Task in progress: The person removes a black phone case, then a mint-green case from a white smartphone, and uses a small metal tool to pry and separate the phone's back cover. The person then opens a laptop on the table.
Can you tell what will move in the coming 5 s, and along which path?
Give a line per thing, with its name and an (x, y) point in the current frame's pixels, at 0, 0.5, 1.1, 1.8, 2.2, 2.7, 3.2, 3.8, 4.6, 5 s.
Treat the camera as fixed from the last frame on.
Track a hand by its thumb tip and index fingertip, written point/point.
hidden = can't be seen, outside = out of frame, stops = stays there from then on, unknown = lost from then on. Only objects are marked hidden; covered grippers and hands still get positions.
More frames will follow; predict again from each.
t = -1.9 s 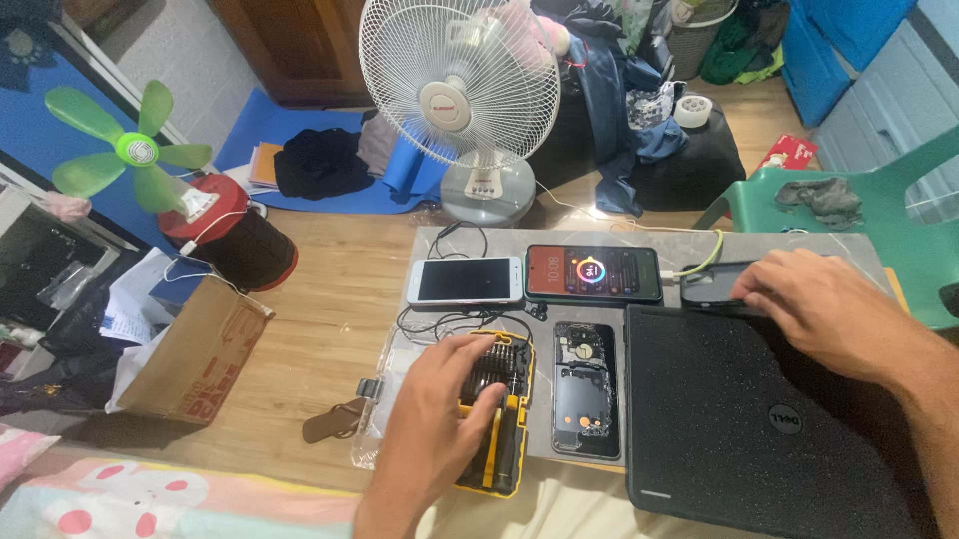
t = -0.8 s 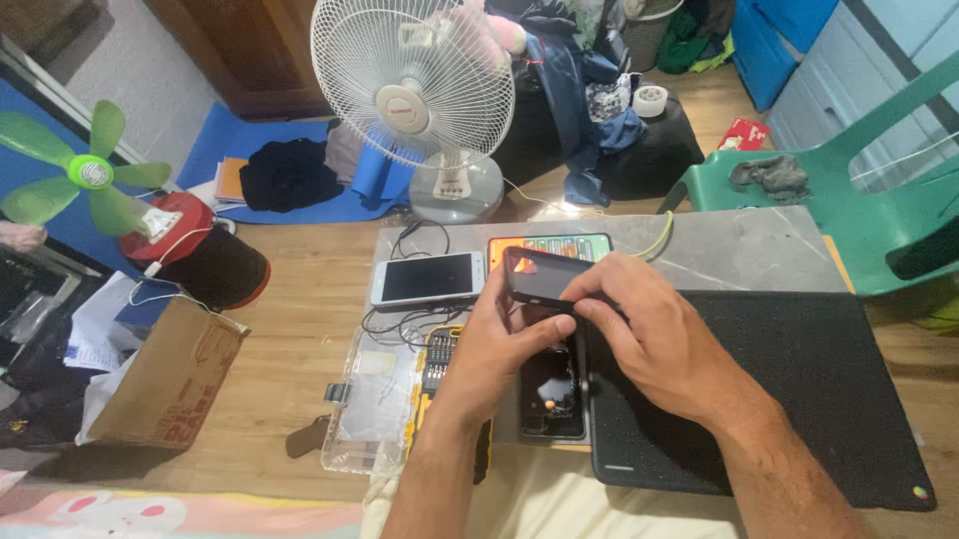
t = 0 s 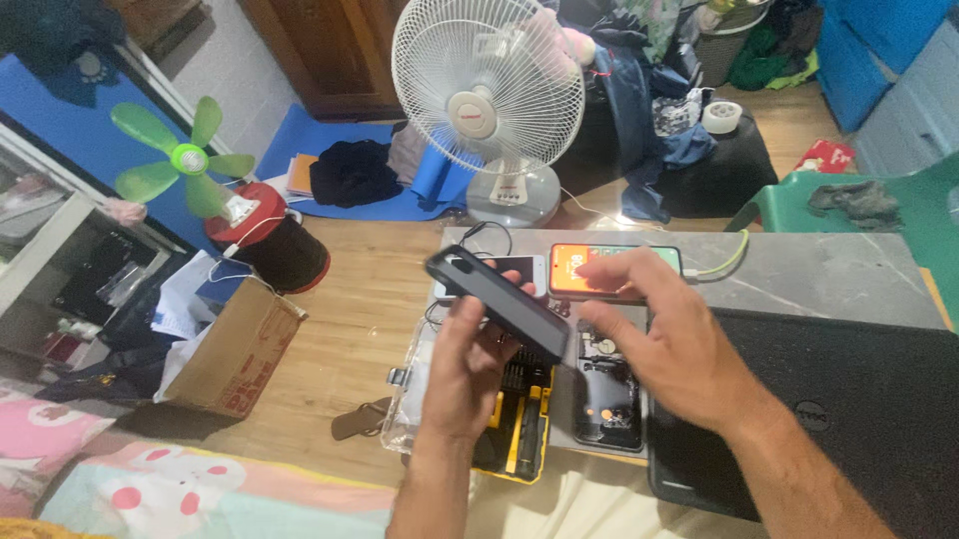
black phone case: (501, 304) (403, 302) (394, 317) (405, 317) (394, 315) (450, 283) (563, 281) (579, 284) (564, 283) (558, 307)
white smartphone: (506, 275) (506, 275) (481, 274) (478, 273) (480, 267) (520, 236) (583, 254) (603, 263) (606, 276) (599, 284)
left hand: (471, 301)/(492, 271) (358, 304)/(401, 278) (353, 318)/(393, 291) (369, 316)/(407, 294) (356, 316)/(393, 295) (413, 277)/(453, 255) (531, 271)/(570, 262) (557, 272)/(585, 259) (552, 279)/(600, 251) (544, 266)/(591, 246)
right hand: (585, 310)/(588, 270) (513, 303)/(506, 239) (506, 316)/(498, 245) (504, 312)/(496, 250) (504, 307)/(496, 245) (529, 259)/(530, 239) (601, 285)/(596, 278) (595, 298)/(616, 263) (575, 328)/(605, 246) (592, 338)/(625, 246)

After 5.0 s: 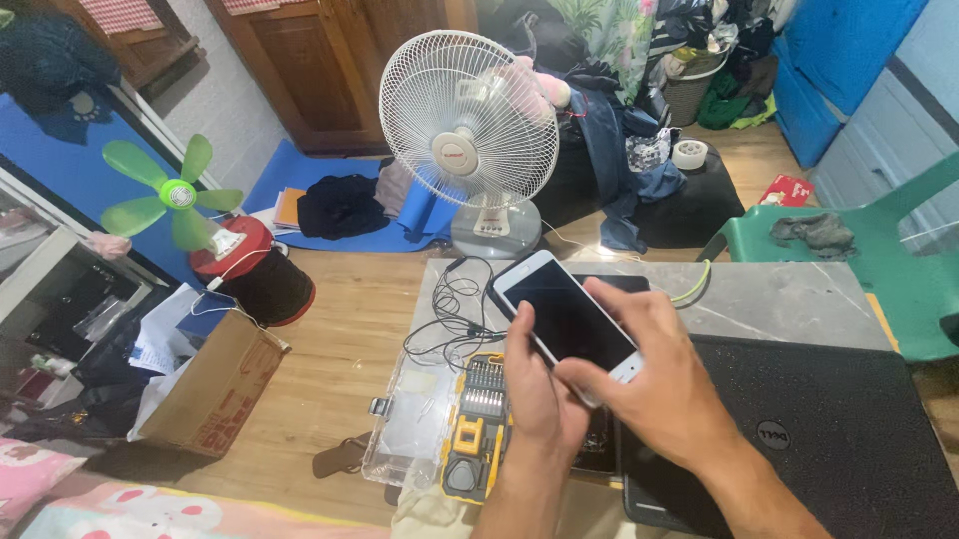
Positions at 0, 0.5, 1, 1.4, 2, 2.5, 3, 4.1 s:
black phone case: (536, 341) (505, 285) (503, 291) (549, 345) (559, 335) (556, 337) (554, 352) (507, 293)
white smartphone: (569, 320) (561, 329) (562, 334) (577, 334) (595, 314) (583, 316) (571, 336) (547, 306)
left hand: (522, 302)/(567, 282) (511, 291)/(553, 285) (495, 287)/(561, 264) (507, 306)/(569, 286) (507, 296)/(574, 295) (504, 296)/(565, 292) (506, 308)/(541, 283) (489, 283)/(555, 260)
right hand: (568, 371)/(597, 283) (612, 379)/(594, 334) (628, 377)/(607, 345) (578, 418)/(609, 329) (624, 376)/(597, 342) (627, 375)/(597, 326) (590, 410)/(579, 340) (593, 341)/(575, 305)

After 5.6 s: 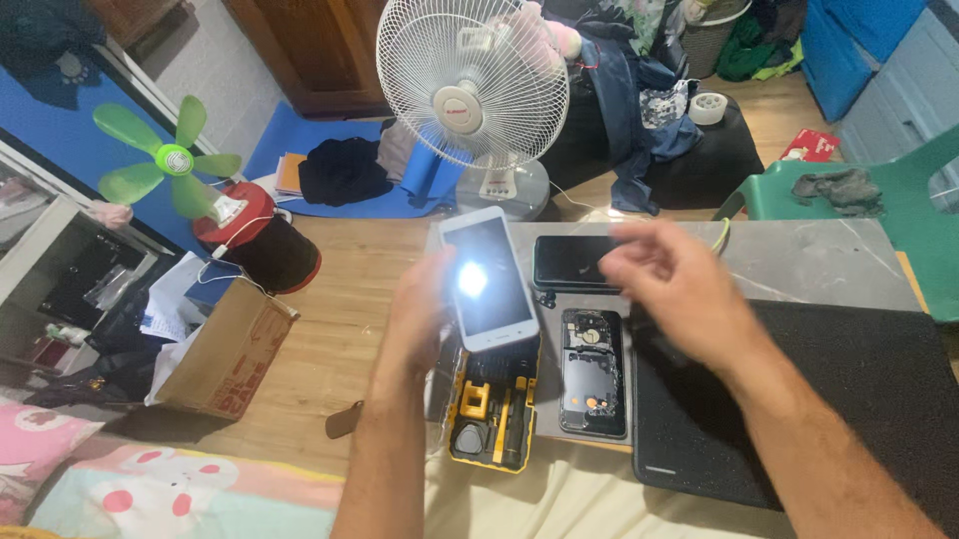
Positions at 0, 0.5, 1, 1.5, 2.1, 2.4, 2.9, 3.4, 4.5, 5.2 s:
black phone case: hidden (488, 265) (477, 270) (478, 263) (499, 247) (623, 233) (682, 248) hidden hidden hidden
white smartphone: (489, 279) (530, 274) (516, 269) (507, 251) (625, 210) (680, 163) (659, 186) (628, 173) (625, 181) (619, 186)
black smartphone with charging cable: (584, 264) (584, 264) (584, 264) (584, 264) (584, 264) (584, 264) (584, 264) (584, 264) (604, 251) (575, 231)
left hand: (451, 251)/(469, 255) (493, 256)/(509, 255) (466, 251)/(522, 248) (448, 246)/(500, 245) (468, 229)/(455, 205) (590, 246)/(553, 209) (696, 304)/(684, 256) (702, 293)/(713, 262) (588, 295)/(595, 221) (545, 274)/(552, 209)
right hand: (612, 267)/(612, 236) (511, 334)/(546, 256) (499, 323)/(519, 268) (514, 284)/(519, 259) (628, 250)/(632, 217) (680, 223)/(698, 178) (666, 240)/(672, 184) (651, 235)/(649, 187) (638, 233)/(638, 190) (629, 232)/(637, 198)

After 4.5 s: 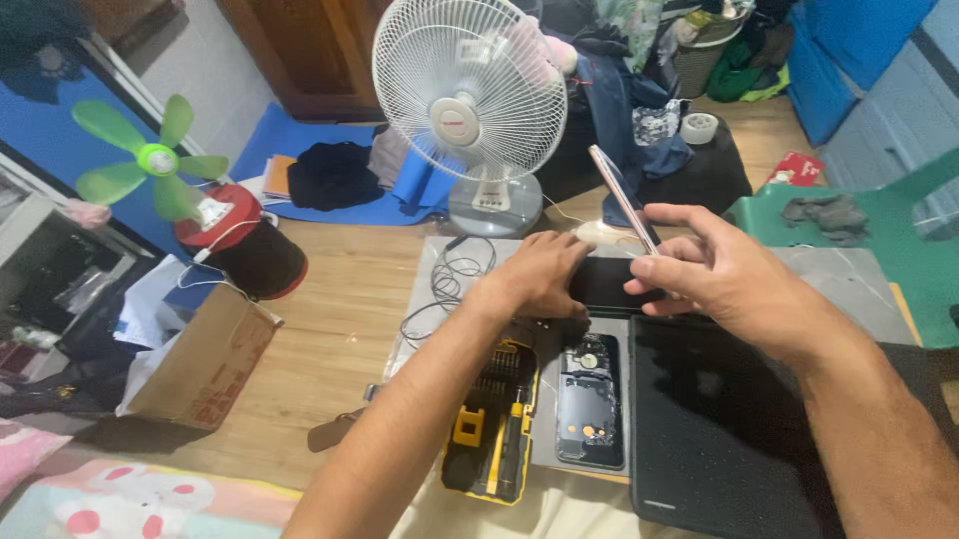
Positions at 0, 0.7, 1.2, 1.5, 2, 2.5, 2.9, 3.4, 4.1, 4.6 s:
white smartphone: (626, 208) (620, 212) (620, 222) (603, 237) (606, 239) (609, 228) (622, 225) (636, 225) (613, 268) (596, 313)
black smartphone with charging cable: (607, 283) (575, 259) (496, 262) (471, 265) (477, 271) (461, 276) stops
mint-green phone case: hidden (579, 289) (579, 289) (579, 289) (579, 289) (590, 290) (610, 289) (615, 259) (576, 321) (561, 350)
left hand: (582, 319)/(591, 242) (539, 296)/(547, 229) (467, 297)/(475, 236) (444, 297)/(450, 241) (454, 304)/(459, 243) (565, 320)/(590, 263) (577, 319)/(595, 259) (618, 295)/(594, 226) (564, 301)/(565, 283) (532, 298)/(569, 275)
right hand: (640, 264)/(639, 217) (630, 261)/(636, 224) (626, 267)/(635, 234) (611, 282)/(618, 239) (611, 286)/(620, 239) (623, 282)/(627, 234) (639, 287)/(640, 233) (646, 287)/(647, 230) (614, 324)/(626, 256) (584, 375)/(613, 282)

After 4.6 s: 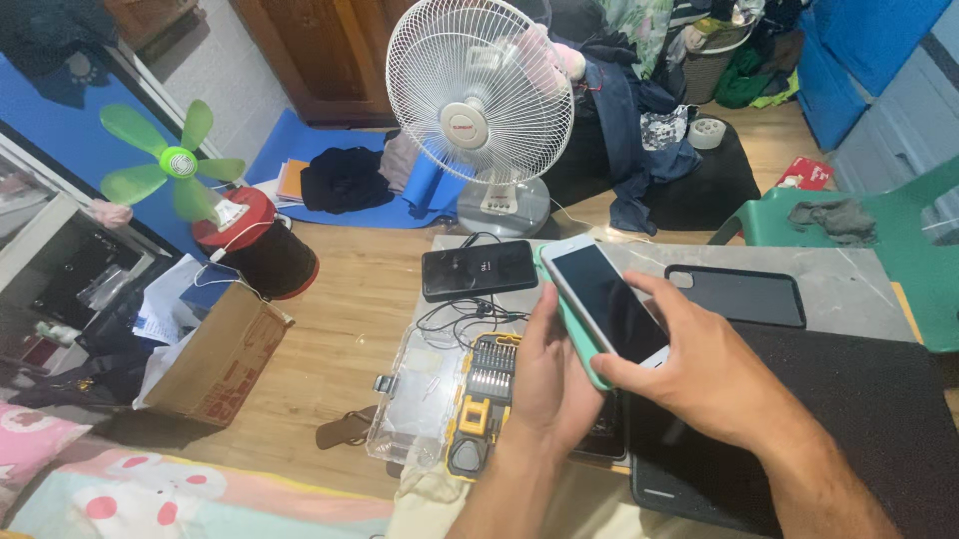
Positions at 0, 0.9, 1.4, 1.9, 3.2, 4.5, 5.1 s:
white smartphone: (607, 304) (592, 319) (627, 302) (634, 304) (594, 336) (568, 335) (617, 338)
mint-green phone case: (574, 326) (555, 329) (554, 310) (567, 318) (558, 341) (540, 355) (554, 336)
left hand: (545, 289)/(581, 267) (527, 306)/(594, 273) (501, 284)/(551, 254) (512, 287)/(568, 267) (535, 315)/(547, 257) (488, 298)/(522, 252) (484, 290)/(524, 244)
right hand: (595, 362)/(623, 276) (586, 380)/(610, 285) (630, 360)/(648, 276) (637, 358)/(657, 273) (594, 397)/(602, 307) (648, 380)/(632, 328) (707, 347)/(673, 322)

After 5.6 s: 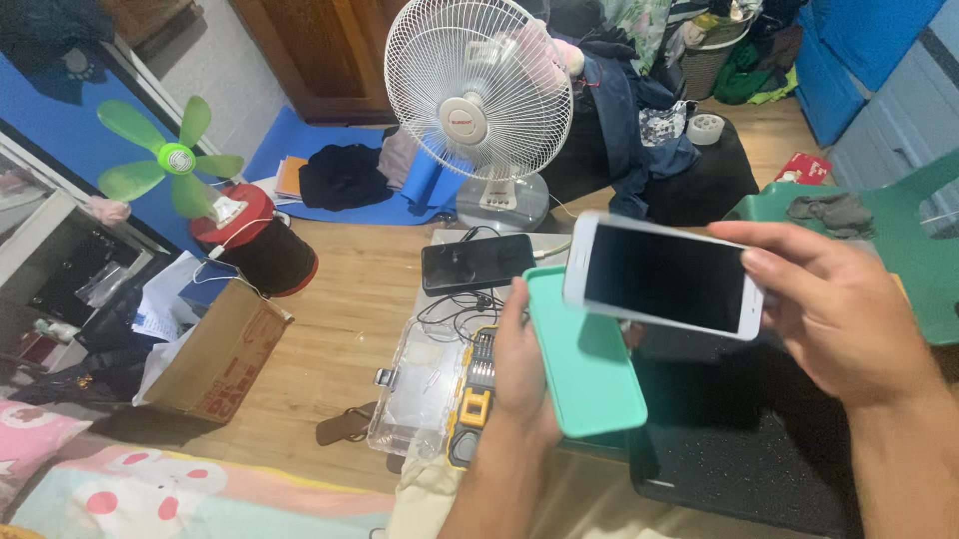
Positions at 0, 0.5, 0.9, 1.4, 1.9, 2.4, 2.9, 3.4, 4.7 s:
white smartphone: (664, 277) (636, 345) (631, 363) (620, 358) (579, 322) (585, 330) (585, 325) (596, 334) (625, 331)
mint-green phone case: (584, 353) (622, 444) (620, 460) (615, 449) (560, 349) (561, 349) (566, 353) (585, 366) (579, 347)
left hand: (521, 278)/(604, 265) (581, 304)/(664, 314) (581, 305)/(664, 317) (564, 294)/(641, 296) (521, 285)/(581, 269) (512, 284)/(555, 253) (512, 283)/(554, 251) (541, 282)/(578, 254) (542, 268)/(613, 261)
right hand: (750, 256)/(715, 232) (639, 262)/(618, 253) (619, 276)/(601, 278) (621, 279)/(614, 238) (582, 398)/(617, 316) (583, 403)/(615, 320) (586, 388)/(618, 309) (588, 355)/(605, 309) (639, 269)/(631, 249)

